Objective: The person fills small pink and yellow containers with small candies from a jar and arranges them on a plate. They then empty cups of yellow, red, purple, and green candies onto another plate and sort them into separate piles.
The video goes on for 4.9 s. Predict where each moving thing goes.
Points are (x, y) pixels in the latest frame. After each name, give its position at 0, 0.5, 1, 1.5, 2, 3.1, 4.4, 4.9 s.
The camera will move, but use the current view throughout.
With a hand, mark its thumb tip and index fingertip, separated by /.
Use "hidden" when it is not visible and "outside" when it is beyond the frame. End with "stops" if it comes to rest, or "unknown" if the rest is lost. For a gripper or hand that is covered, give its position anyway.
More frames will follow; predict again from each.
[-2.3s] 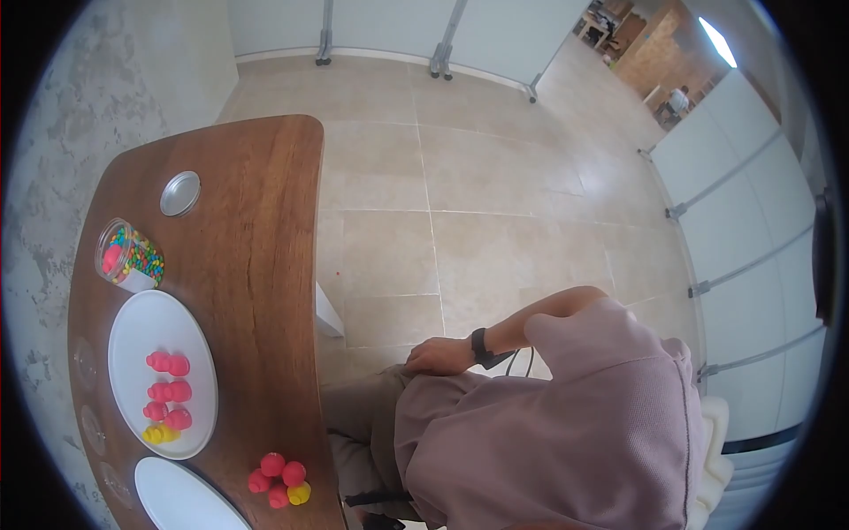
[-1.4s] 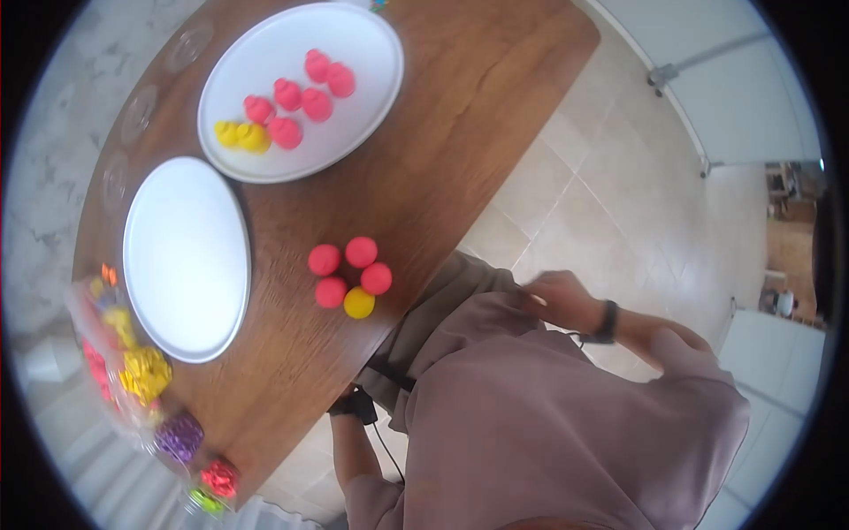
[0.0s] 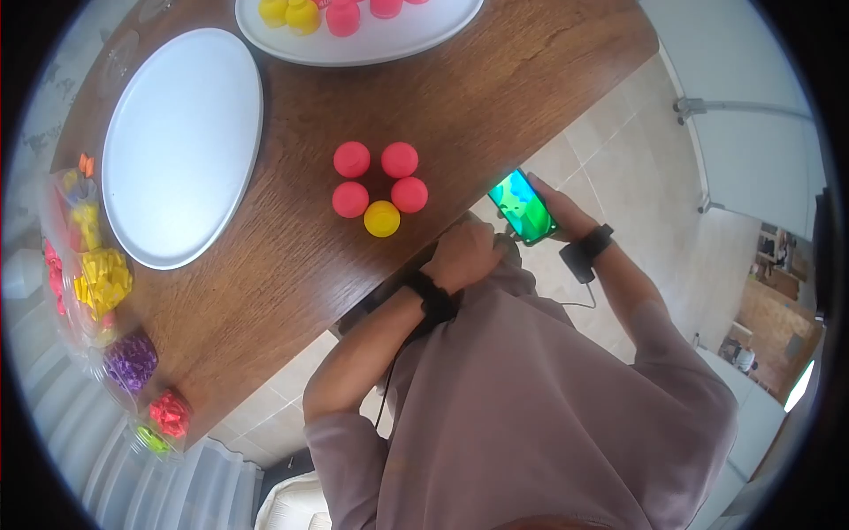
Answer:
small pink bottle-shaped container: (350, 200) (350, 200) (350, 200) (350, 200) (350, 200) (332, 174) (311, 151) (333, 144)
small pink bottle-shaped container: (352, 159) (352, 159) (352, 159) (352, 159) (352, 159) (359, 153) (347, 140) (347, 140)
small pink bottle-shaped container: (399, 159) (399, 159) (399, 159) (399, 159) (399, 159) (392, 145) (382, 142) (382, 142)
small pink bottle-shaped container: (409, 195) (409, 195) (409, 195) (409, 195) (409, 195) (410, 180) (407, 159) (414, 151)
small yellow bottle-shaped container: (382, 219) (382, 219) (382, 219) (382, 219) (382, 219) (374, 194) (371, 180) (371, 180)
left hand: (498, 249)/(481, 247) (513, 235)/(504, 237) (494, 252)/(475, 253) (387, 299)/(377, 276) (399, 257)/(319, 147) (378, 219)/(347, 120) (331, 186)/(309, 115) (331, 204)/(289, 128)
right hand: (528, 183)/(508, 198) (511, 254)/(503, 225) (531, 246)/(512, 213) (505, 210)/(489, 181) (461, 193)/(439, 94) (418, 196)/(373, 107) (419, 182)/(397, 93) (429, 179)/(415, 98)

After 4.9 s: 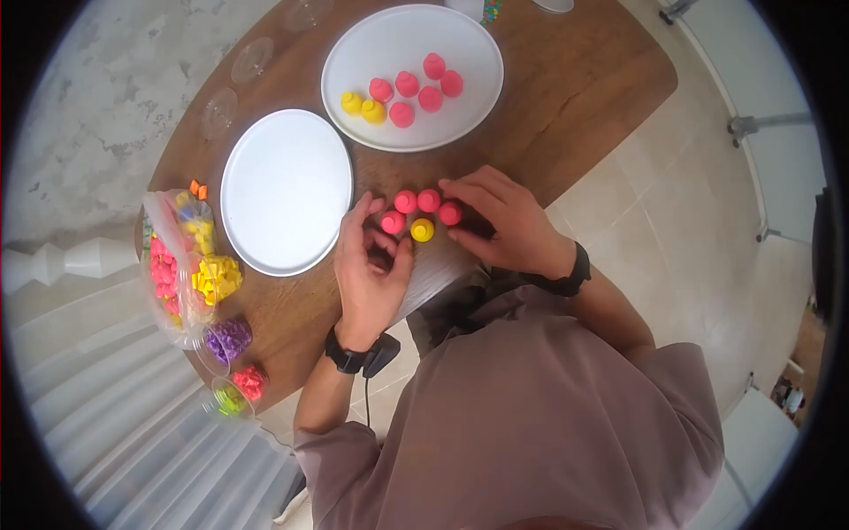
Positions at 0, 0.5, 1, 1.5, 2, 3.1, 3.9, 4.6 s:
small pink bottle-shaped container: (393, 223) (458, 207) (458, 207) (458, 207) (458, 207) (368, 230) (288, 53) (178, 31)
left hand: (398, 244)/(369, 195) (440, 329)/(438, 321) (514, 246)/(513, 241) (526, 241)/(525, 238) (439, 294)/(438, 293) (395, 236)/(381, 211) (302, 67)/(305, 56) (263, 59)/(248, 32)
right hand: (459, 232)/(445, 182) (531, 173)/(531, 146) (530, 167)/(535, 156) (534, 169)/(537, 157) (532, 176)/(531, 158) (476, 222)/(460, 182) (340, 33)/(316, 81) (240, 21)/(240, 67)

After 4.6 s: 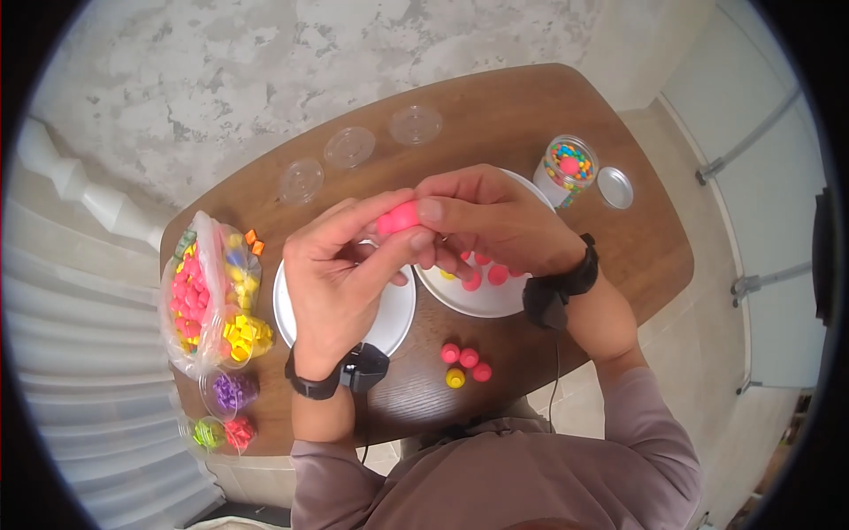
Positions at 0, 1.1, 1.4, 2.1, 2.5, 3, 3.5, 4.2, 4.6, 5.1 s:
small pink bottle-shaped container: (399, 220) (409, 207) (420, 188) (420, 196) (421, 202) (427, 199) (379, 192) (388, 194) (428, 192) (430, 221)
left hand: (418, 234)/(410, 195) (377, 178)/(418, 204) (389, 178)/(424, 200) (387, 174)/(427, 205) (384, 178)/(425, 205) (397, 178)/(429, 210) (352, 183)/(389, 188) (366, 182)/(403, 186) (407, 185)/(430, 190) (433, 233)/(429, 210)
right hand: (426, 206)/(402, 239) (413, 208)/(414, 207) (425, 192)/(415, 186) (425, 210)/(407, 177) (428, 219)/(410, 182) (426, 216)/(421, 184) (415, 246)/(409, 223) (501, 168)/(502, 157) (577, 134)/(583, 134) (503, 194)/(507, 173)

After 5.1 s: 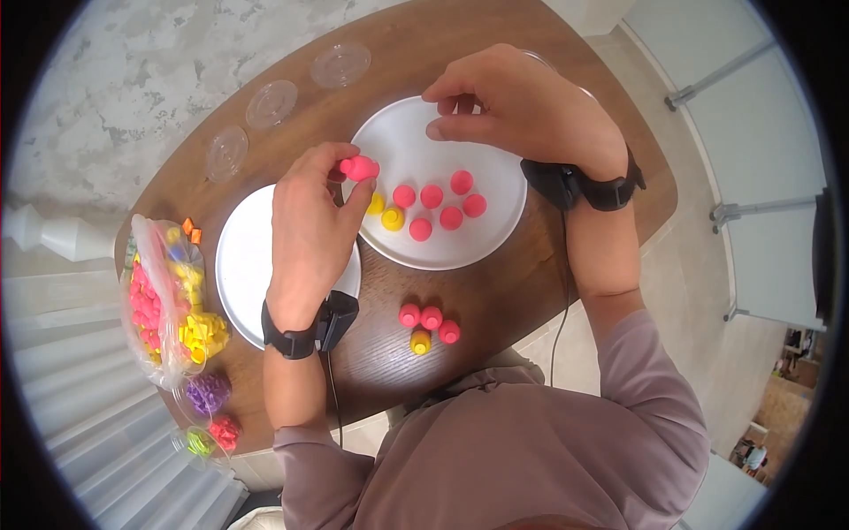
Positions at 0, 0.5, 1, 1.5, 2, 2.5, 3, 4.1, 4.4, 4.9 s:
small pink bottle-shaped container: (358, 168) (377, 181) (387, 181) stops
left hand: (363, 182)/(354, 156) (373, 184)/(365, 170) (361, 188)/(349, 163) (457, 343)/(460, 321) (468, 447)/(469, 437) (424, 472)/(440, 462) (397, 471)/(394, 464) unknown
right hand: (440, 121)/(443, 96) (442, 117)/(448, 92) (440, 113)/(458, 97) (476, 289)/(477, 256) (541, 431)/(530, 418) (536, 429)/(511, 418) (509, 426)/(485, 411) (541, 288)/(539, 280) (543, 280)/(540, 271) (532, 281)/(529, 273)

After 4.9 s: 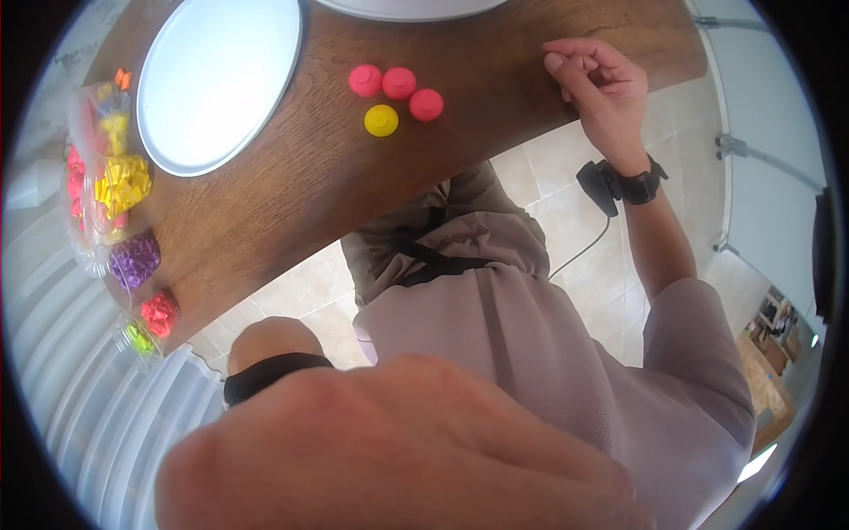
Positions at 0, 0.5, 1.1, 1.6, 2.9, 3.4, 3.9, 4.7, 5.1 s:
small pink bottle-shaped container: (365, 81) (365, 81) (365, 81) (365, 81) outside hidden hidden hidden hidden
right hand: (546, 59)/(542, 48) (541, 62)/(535, 52) (539, 58)/(533, 48) (537, 59)/(532, 50) outside unknown

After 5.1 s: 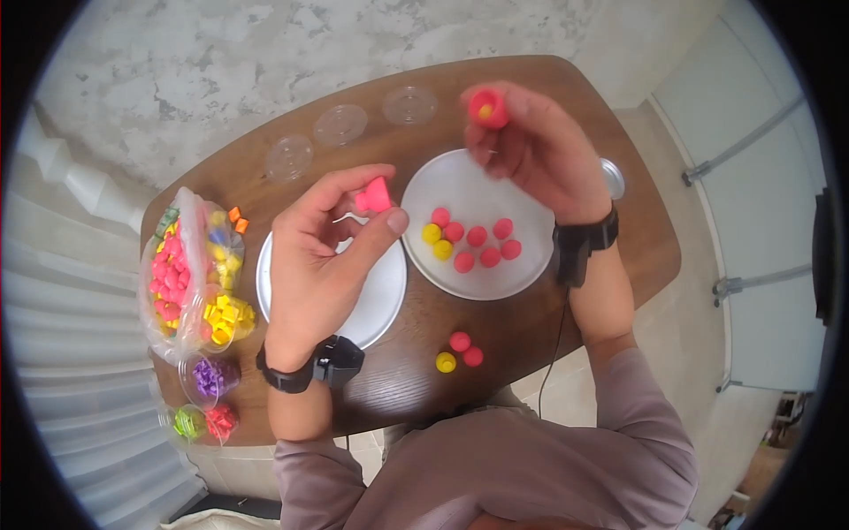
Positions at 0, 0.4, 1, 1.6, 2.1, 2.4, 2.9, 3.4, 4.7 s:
small pink bottle-shaped container: (374, 197) (379, 202) (402, 210) (419, 206) (428, 203) (429, 201) (433, 208) stops
left hand: (401, 221)/(391, 174) (408, 225)/(401, 182) (424, 228)/(419, 189) (425, 227)/(422, 190) (431, 229)/(426, 192) (430, 230)/(422, 199) (433, 232)/(426, 200) stops
right hand: (512, 98)/(471, 107) (607, 88)/(584, 90) (561, 116)/(563, 125) (441, 211)/(434, 191) (427, 202)/(433, 187) (423, 199)/(429, 184) (425, 199)/(433, 199) (429, 186)/(425, 199) (438, 191)/(421, 176)

